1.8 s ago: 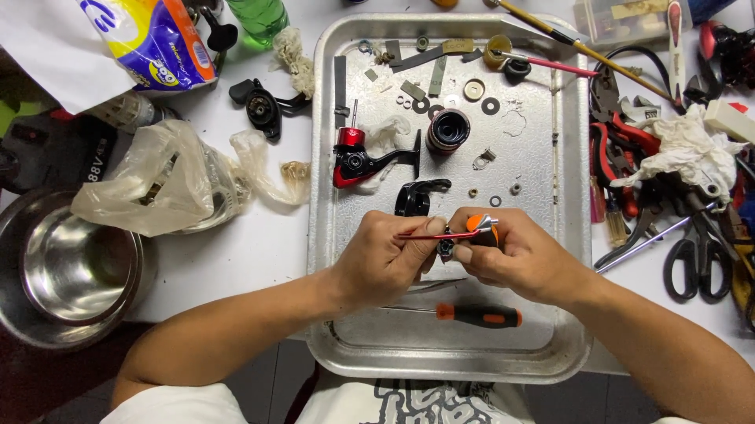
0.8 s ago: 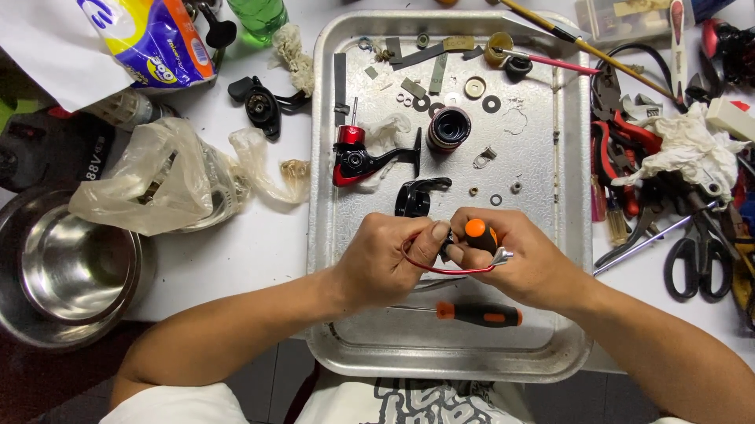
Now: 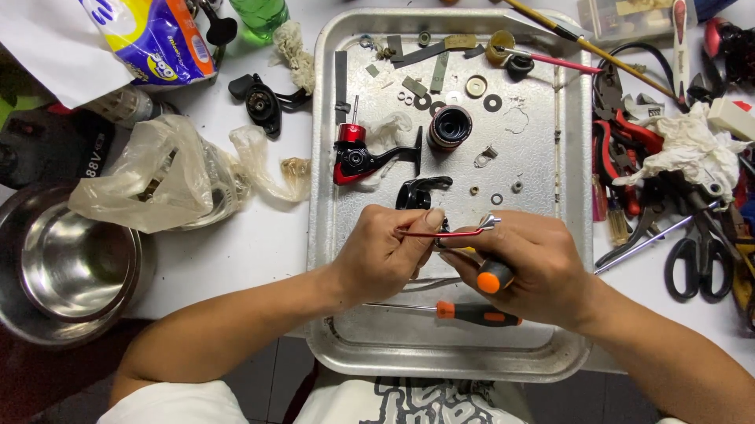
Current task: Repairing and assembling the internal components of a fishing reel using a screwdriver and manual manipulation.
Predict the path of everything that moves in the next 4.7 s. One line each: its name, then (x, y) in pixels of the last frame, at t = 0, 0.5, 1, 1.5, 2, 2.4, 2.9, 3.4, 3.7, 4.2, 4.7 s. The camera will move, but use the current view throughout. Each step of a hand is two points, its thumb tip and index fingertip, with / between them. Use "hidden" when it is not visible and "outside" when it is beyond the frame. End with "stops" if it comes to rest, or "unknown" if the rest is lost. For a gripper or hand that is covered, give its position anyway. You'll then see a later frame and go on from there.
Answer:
red bail wire with black bail arm: (441, 234) (440, 255) (437, 230) (437, 226) (428, 252) (425, 249) (437, 256) (434, 271) (428, 277) (418, 239) (416, 231)
black and orange screwdriver with brass collar: (495, 273) (482, 275) (503, 269) (509, 232) (495, 233) (497, 232) (496, 232) (507, 229) (510, 235) (559, 225) (561, 232)
left hand: (437, 210)/(421, 264) (438, 209)/(425, 264) (434, 204)/(422, 264) (436, 209)/(423, 266) (438, 211)/(425, 270) (440, 215)/(425, 271) (442, 218)/(427, 271) (457, 247)/(449, 241) (457, 254)/(451, 243) (459, 247)/(448, 249) (458, 258)/(448, 254)
right hand: (451, 252)/(446, 240) (436, 252)/(436, 244) (455, 241)/(457, 236) (468, 232)/(480, 232) (450, 236)/(450, 249) (451, 243)/(450, 250) (450, 238)/(460, 255) (459, 235)/(461, 249) (462, 233)/(455, 241) (556, 199)/(503, 207) (531, 229)/(519, 218)

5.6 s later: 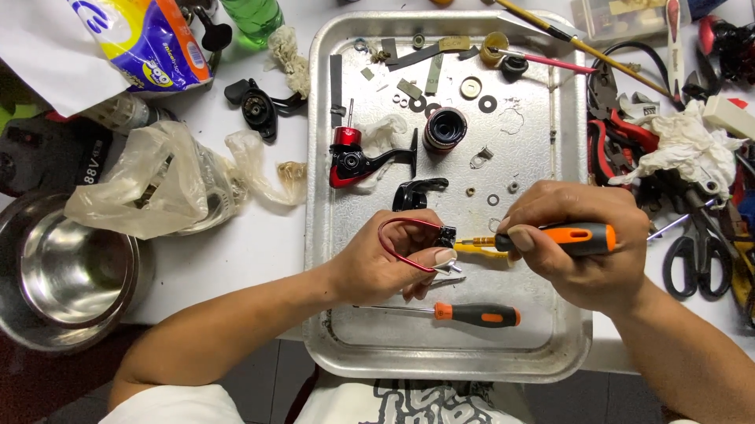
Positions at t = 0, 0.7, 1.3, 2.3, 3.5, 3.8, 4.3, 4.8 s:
red bail wire with black bail arm: (410, 245) (413, 283) (420, 297) (420, 295) (443, 297) (452, 288) (461, 274) (467, 273)
black and orange screwdriver with brass collar: (547, 239) (534, 253) (537, 255) (533, 262) (538, 254) (530, 249) (521, 243) (520, 243)
left hand: (451, 256)/(439, 264) (452, 272)/(437, 271) (448, 272)/(438, 274) (451, 275)/(437, 272) (444, 275)/(419, 277) (433, 277)/(409, 281) (437, 265)/(410, 274) (437, 267)/(412, 276)
right hand: (515, 230)/(509, 229) (499, 258)/(496, 242) (505, 260)/(485, 252) (499, 272)/(488, 267) (509, 256)/(496, 257) (503, 251)/(488, 249) (497, 236)/(485, 238) (494, 238)/(479, 243)

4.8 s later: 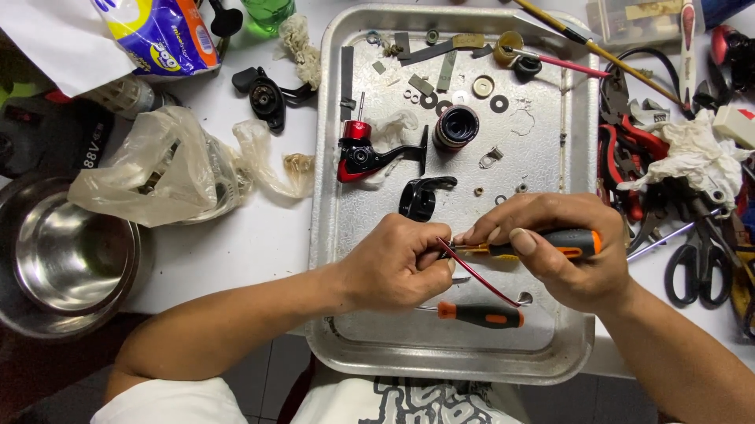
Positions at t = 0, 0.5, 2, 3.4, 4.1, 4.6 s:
red bail wire with black bail arm: (477, 273) (479, 261) (496, 250) (506, 256) (487, 264) (399, 244)
black and orange screwdriver with brass collar: (536, 245) (529, 248) (548, 264) (557, 252) (541, 277) (518, 224)
left hand: (446, 265)/(421, 274) (449, 258)/(426, 271) (453, 234)/(460, 207) (456, 237)/(468, 209) (454, 235)/(466, 214) (426, 225)/(440, 238)
right hand: (510, 238)/(493, 243) (508, 230)/(491, 238) (499, 278)/(533, 292) (519, 254)/(509, 288) (489, 285)/(480, 308) (532, 239)/(497, 191)

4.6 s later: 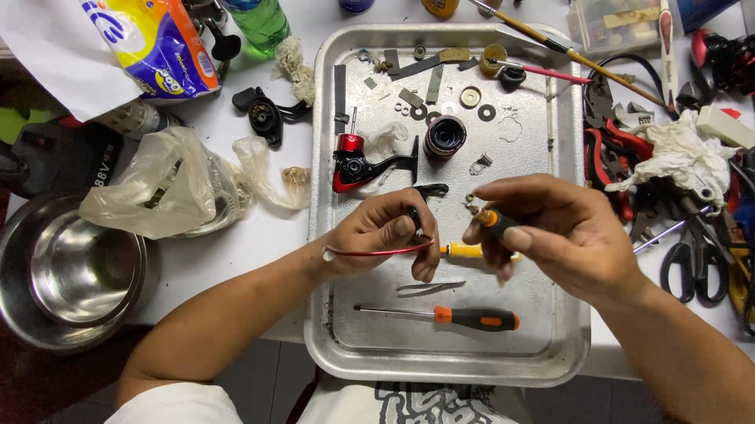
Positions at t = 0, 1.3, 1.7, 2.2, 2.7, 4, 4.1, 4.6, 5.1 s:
red bail wire with black bail arm: (387, 247) (390, 309) (396, 319) (403, 325) (409, 322) (420, 312) (422, 310) (411, 299) (401, 308)
black and orange screwdriver with brass collar: (500, 225) (478, 301) (482, 306) (485, 310) (481, 305) (481, 307) (481, 304) (484, 301) (485, 296)
left hand: (412, 228)/(427, 240) (421, 269)/(423, 286) (423, 277)/(429, 297) (428, 280)/(430, 295) (433, 275)/(430, 294) (436, 270)/(425, 288) (437, 268)/(426, 286) (433, 264)/(430, 287) (424, 257)/(438, 274)
right hand: (513, 238)/(480, 194) (440, 295)/(450, 306) (450, 294)/(469, 309) (448, 299)/(446, 313) (445, 297)/(445, 301) (444, 289)/(464, 296) (445, 288)/(467, 294) (447, 286)/(451, 291) (450, 283)/(470, 293)

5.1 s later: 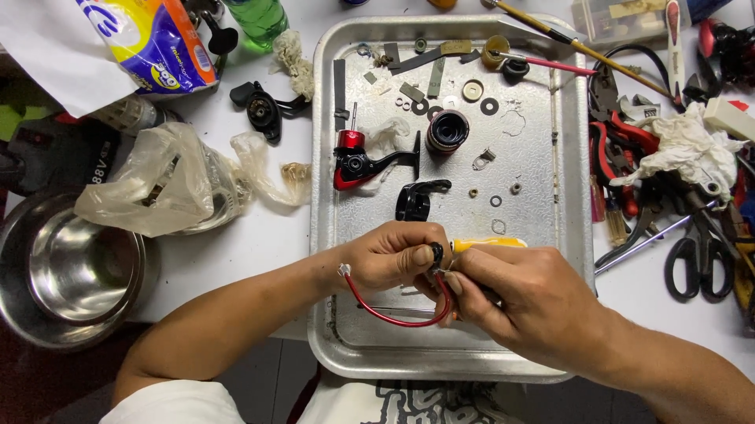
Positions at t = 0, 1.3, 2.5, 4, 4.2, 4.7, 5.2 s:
red bail wire with black bail arm: (403, 306) (410, 311) (432, 307) (417, 301) (411, 307) (465, 294) (470, 287)
black and orange screwdriver with brass collar: (488, 294) (488, 295) (495, 306) (494, 301) (495, 296) (505, 259) (527, 302)
left hand: (426, 254)/(440, 272) (434, 261)/(437, 277) (447, 274)/(426, 288) (440, 262)/(432, 284) (438, 265)/(435, 290) (428, 243)/(450, 231) (441, 277)/(452, 292)
right hand: (453, 281)/(473, 292) (449, 283)/(450, 298) (454, 296)/(474, 302) (452, 285)/(469, 288) (455, 291)/(468, 301) (462, 264)/(465, 286) (483, 301)/(502, 311)

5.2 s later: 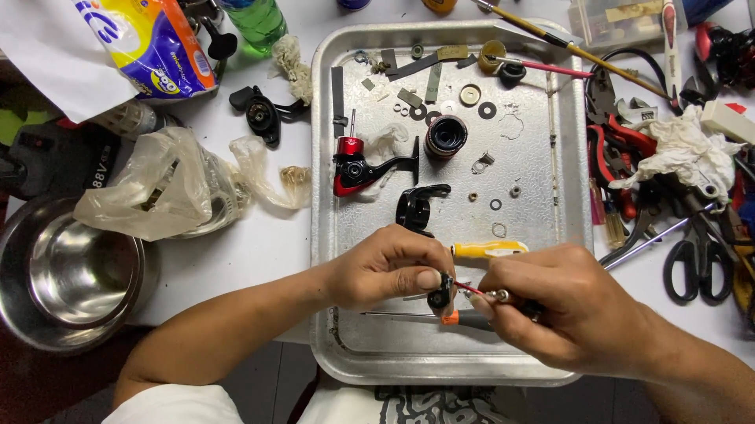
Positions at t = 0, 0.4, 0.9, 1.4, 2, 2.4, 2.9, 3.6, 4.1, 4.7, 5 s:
red bail wire with black bail arm: (467, 290) (472, 301) (495, 263) (473, 227) (467, 212) (470, 214) (472, 214) (467, 207) (482, 208) (497, 254) (478, 295)
black and orange screwdriver with brass collar: (524, 305) (530, 310) (597, 247) (565, 261) (531, 276) (520, 265) (512, 268) (500, 274) (511, 282) (520, 288) (532, 284)
left hand: (438, 280)/(450, 295) (445, 299)/(458, 315) (441, 276)/(461, 275) (433, 258)/(442, 246) (431, 243)/(445, 236) (430, 244)/(450, 236) (432, 245)/(448, 239) (452, 269)/(454, 244) (447, 262)/(452, 243) (445, 260)/(463, 244) (441, 260)/(461, 266)
right hand: (480, 304)/(499, 314) (488, 318)/(495, 320) (589, 255)/(587, 211) (499, 281)/(464, 248) (485, 272)/(473, 264) (483, 274)/(493, 247) (485, 261)/(472, 235) (474, 274)/(467, 256) (477, 281)/(470, 262) (491, 294)/(484, 273) (499, 288)/(488, 267)

